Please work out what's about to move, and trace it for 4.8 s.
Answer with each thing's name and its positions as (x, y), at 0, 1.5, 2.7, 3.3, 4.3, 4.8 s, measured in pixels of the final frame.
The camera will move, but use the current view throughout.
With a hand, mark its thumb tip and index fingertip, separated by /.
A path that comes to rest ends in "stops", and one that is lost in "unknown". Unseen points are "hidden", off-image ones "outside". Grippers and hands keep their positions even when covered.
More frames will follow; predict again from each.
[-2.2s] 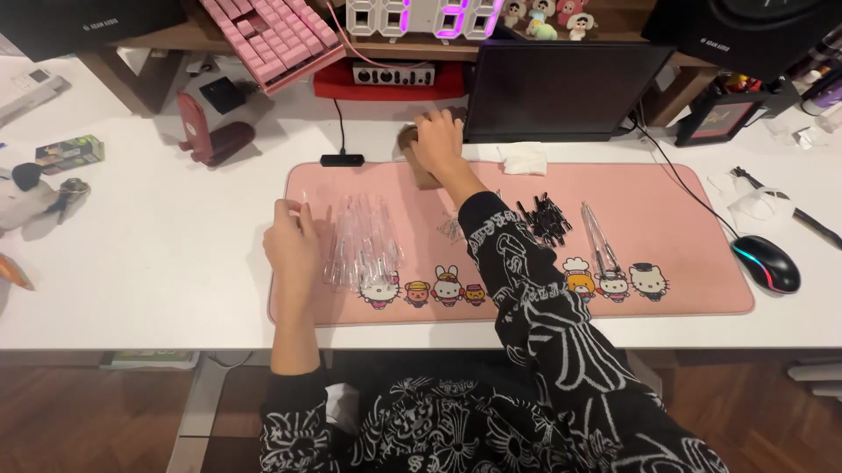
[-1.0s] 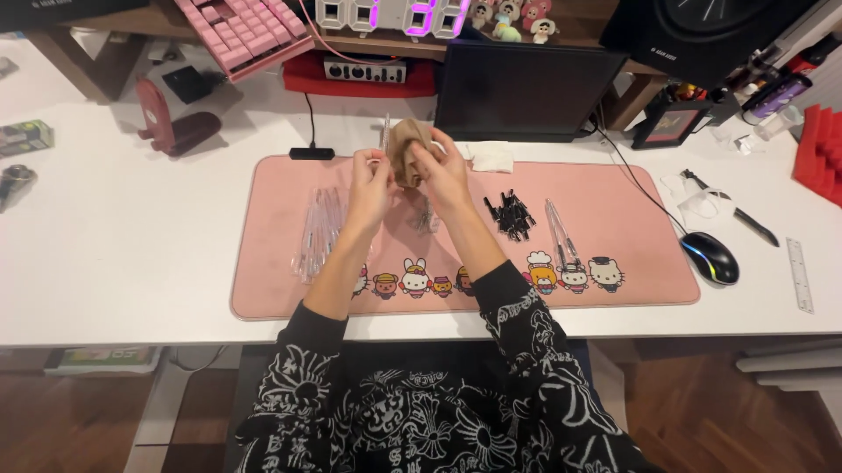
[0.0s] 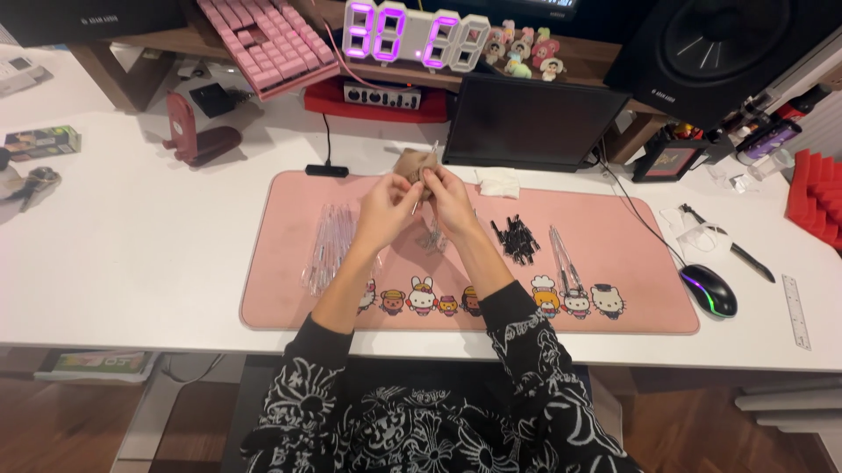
clear plastic pen barrel: (428, 171) (425, 160) (426, 175) (426, 176) (403, 167) (383, 168)
left hand: (421, 185)/(411, 188) (414, 192)/(408, 188) (409, 185)/(405, 188) (413, 184)/(411, 184) (400, 168)/(394, 162) (384, 162)/(386, 159)
right hand: (423, 170)/(414, 168) (417, 172)/(413, 173) (452, 161)/(447, 157) (455, 159)/(450, 157) (440, 159)/(436, 159) (425, 166)/(422, 161)

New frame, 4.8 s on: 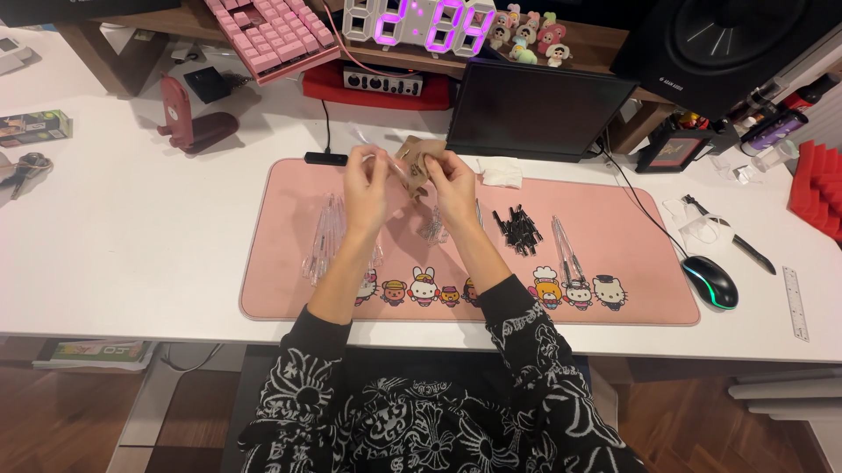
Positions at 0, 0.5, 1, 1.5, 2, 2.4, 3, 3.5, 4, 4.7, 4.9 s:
clear plastic pen barrel: (384, 158) (420, 154) (431, 165) (428, 147) (430, 168) (430, 172) stops
left hand: (386, 151)/(387, 148) (420, 178)/(416, 179) (413, 181)/(415, 184) (412, 177)/(410, 178) (416, 196)/(415, 194) (416, 205)/(415, 202) (413, 201)/(407, 193) (417, 202)/(409, 195) stops
right hand: (427, 155)/(424, 151) (417, 160)/(413, 152) (446, 149)/(441, 142) (421, 162)/(416, 156) (454, 146)/(448, 145) (451, 144)/(447, 143) (446, 146)/(445, 138) (447, 146)/(444, 140) (442, 149)/(442, 143) (440, 148)/(444, 141) (450, 144)/(449, 139)

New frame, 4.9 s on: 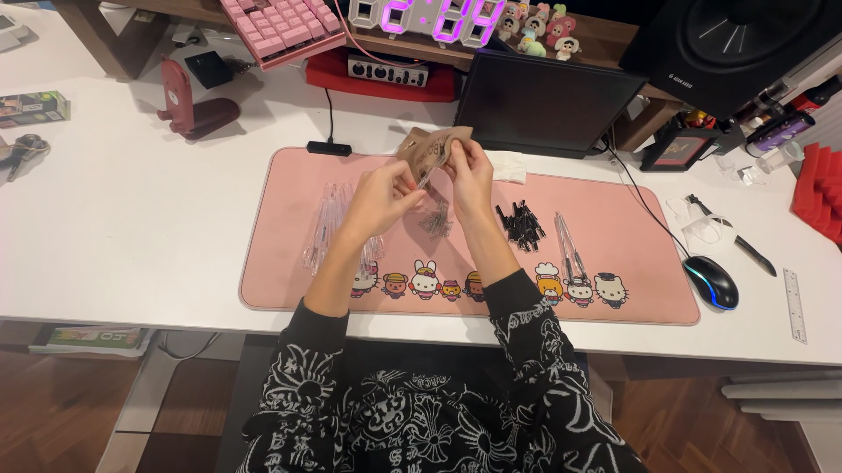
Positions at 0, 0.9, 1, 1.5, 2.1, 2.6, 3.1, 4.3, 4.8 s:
brown cloth: (429, 150) (431, 147) (429, 151) (414, 147) (410, 154) stops
clear plastic pen barrel: (432, 169) (422, 156) (404, 121) (400, 108) (402, 130) (405, 132) (408, 133) (430, 152) (434, 155)
small metal spring: hidden hidden hidden hidden hidden hidden (424, 174) (474, 163) (476, 162)
left hand: (425, 200)/(419, 192) (408, 176)/(408, 175) (390, 153)/(390, 156) (372, 133)/(368, 134) (378, 136)/(371, 132) (379, 137)/(373, 133) (372, 134)/(369, 131) (398, 147)/(394, 144) (400, 149)/(396, 146)
right hand: (455, 139)/(454, 134) (465, 135)/(459, 131) (462, 131)/(458, 127) (417, 178)/(418, 170) (430, 204)/(431, 204) (409, 203)/(420, 187) (430, 180)/(425, 170) (488, 159)/(490, 153) (489, 159)/(491, 154)

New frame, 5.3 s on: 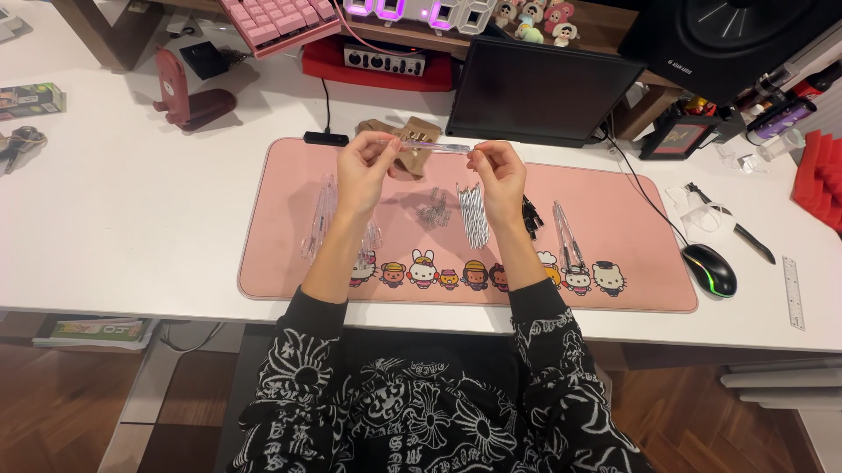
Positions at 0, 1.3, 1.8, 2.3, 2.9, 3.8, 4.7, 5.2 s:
clear plastic pen barrel: (433, 147) (459, 157) (463, 160) (463, 162) (464, 166) (450, 267) stops
thin white pen refill: hidden hidden hidden hidden hidden hidden (462, 149) (337, 111)
left hand: (399, 141)/(395, 137) (432, 177)/(428, 171) (433, 185)/(432, 178) (436, 187)/(435, 180) (438, 195)/(440, 188) (427, 278)/(424, 271) (437, 204)/(439, 205) (352, 145)/(361, 148)
right hand: (476, 152)/(477, 146) (496, 146)/(492, 140) (498, 146)/(494, 140) (498, 145)/(494, 139) (493, 146)/(493, 139) (487, 203)/(489, 209) (454, 170)/(463, 171) (358, 112)/(371, 112)

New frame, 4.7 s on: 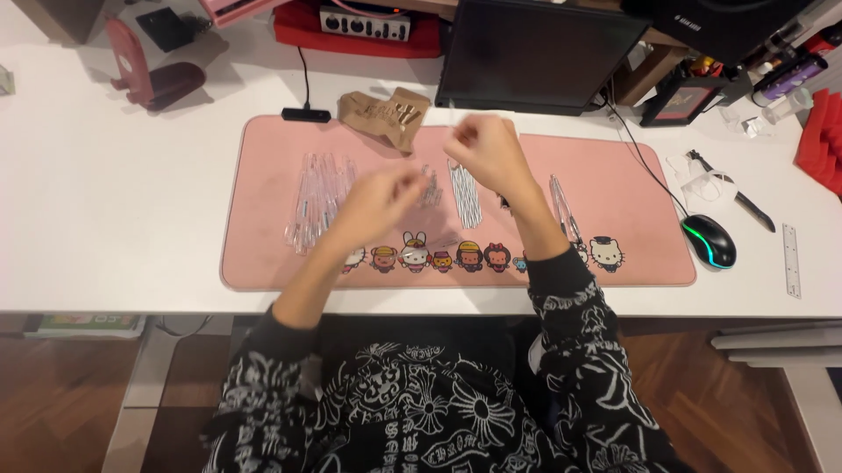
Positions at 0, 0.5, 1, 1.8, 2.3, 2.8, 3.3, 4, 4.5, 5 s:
brown cloth: (385, 117) (377, 117) (386, 100) (408, 101) (410, 112) (415, 112) (415, 111) (421, 111) stops
thin white pen refill: (453, 121) (314, 83) (336, 95) (412, 135) (413, 137) (421, 134) (420, 138) (422, 134) (424, 131) (422, 126)
left hand: (427, 184)/(429, 184) (332, 120)/(343, 124) (346, 130)/(356, 133) (414, 143)/(420, 144) (407, 146)/(414, 151) (411, 150)/(414, 158) (416, 155)/(412, 157) (413, 152)/(411, 154) (409, 148)/(407, 151) (404, 140)/(404, 143)
right hand: (445, 145)/(454, 145) (337, 84)/(352, 83) (349, 92)/(354, 89) (415, 119)/(413, 116) (418, 118)/(411, 126) (429, 117)/(422, 121) (430, 118)/(425, 119) (436, 116)/(432, 118) (445, 113)/(440, 115) (446, 112)/(440, 116)

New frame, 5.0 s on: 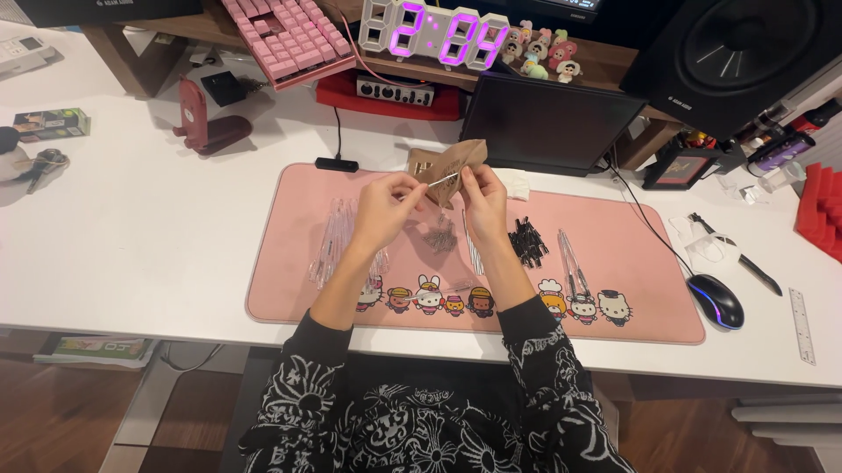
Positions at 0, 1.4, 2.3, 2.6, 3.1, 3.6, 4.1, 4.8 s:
thin white pen refill: (443, 179) (446, 174) (447, 186) (442, 185) (434, 176) (405, 169) (414, 187) (437, 187)
left hand: (426, 190)/(426, 193) (437, 196)/(438, 196) (439, 203)/(439, 201) (434, 200)/(434, 199) (418, 179)/(416, 177) (426, 180)/(427, 173) (410, 170)/(414, 169) (434, 201)/(434, 190)
right hand: (464, 167)/(459, 171) (437, 182)/(436, 185) (456, 170)/(451, 174) (450, 174)/(446, 177) (455, 171)/(454, 174) (434, 183)/(435, 186) (437, 182)/(437, 184) (442, 178)/(439, 174)

